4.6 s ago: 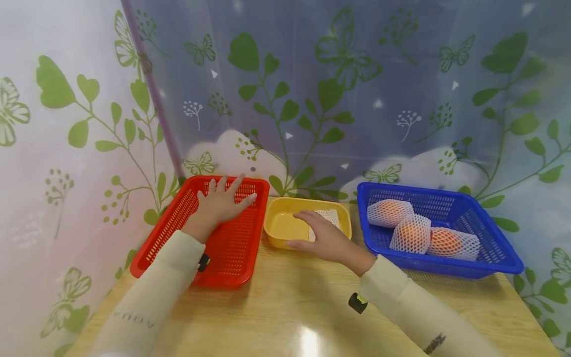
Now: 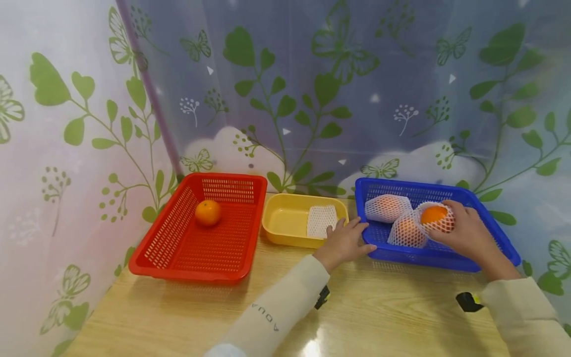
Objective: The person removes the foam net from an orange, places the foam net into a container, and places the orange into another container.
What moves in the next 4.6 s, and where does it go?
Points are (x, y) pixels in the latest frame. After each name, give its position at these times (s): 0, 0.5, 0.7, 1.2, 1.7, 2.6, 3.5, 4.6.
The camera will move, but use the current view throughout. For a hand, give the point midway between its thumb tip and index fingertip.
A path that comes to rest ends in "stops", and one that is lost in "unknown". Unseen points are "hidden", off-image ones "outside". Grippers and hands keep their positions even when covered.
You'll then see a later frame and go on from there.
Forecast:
orange: (434, 218) (401, 217) (388, 216) (357, 223) (342, 236) (326, 271) (325, 284) (321, 283)
white foam net: (434, 222) (402, 223) (389, 222) (357, 229) (342, 241) (327, 278) (325, 291) (322, 288)
right hand: (426, 216) (396, 215) (383, 214) (354, 221) (342, 234) (325, 266) (323, 277) (324, 269)

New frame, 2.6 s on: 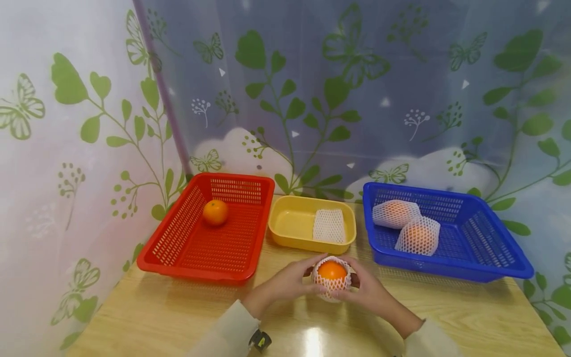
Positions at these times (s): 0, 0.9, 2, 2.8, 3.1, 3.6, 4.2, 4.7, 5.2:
orange: (332, 275) (330, 288) stops
white foam net: (332, 282) (330, 295) (327, 292) (329, 289) (329, 288) stops

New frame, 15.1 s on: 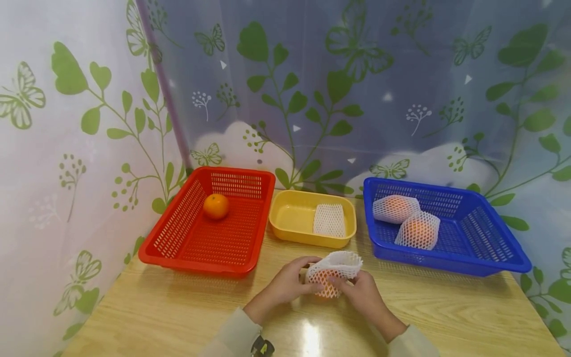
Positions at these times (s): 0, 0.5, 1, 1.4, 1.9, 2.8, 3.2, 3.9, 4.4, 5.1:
white foam net: (334, 272) (333, 270) (334, 268) (333, 266) (332, 264) (326, 262) (330, 261) (331, 261) (335, 258) (332, 253)
right hand: (328, 269) (328, 266) (328, 267) (328, 267) (327, 266) (327, 262) (325, 267) (326, 267) (329, 264) (339, 254)

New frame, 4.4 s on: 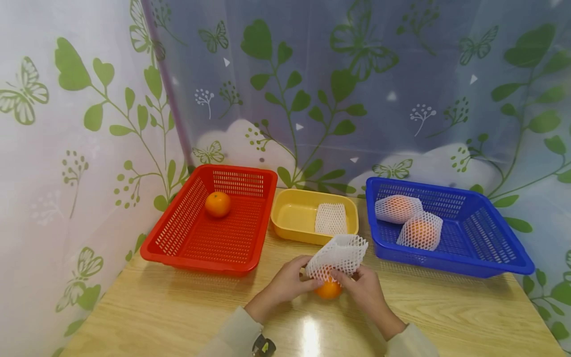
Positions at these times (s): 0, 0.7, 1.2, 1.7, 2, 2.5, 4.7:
white foam net: (336, 258) (334, 253) (334, 258) (334, 260) (334, 250) (333, 216) (327, 212)
left hand: (321, 265) (320, 263) (327, 263) (332, 269) (332, 275) (330, 276) unknown
right hand: (331, 263) (341, 254) (341, 258) (341, 258) (341, 247) (341, 218) (335, 218)

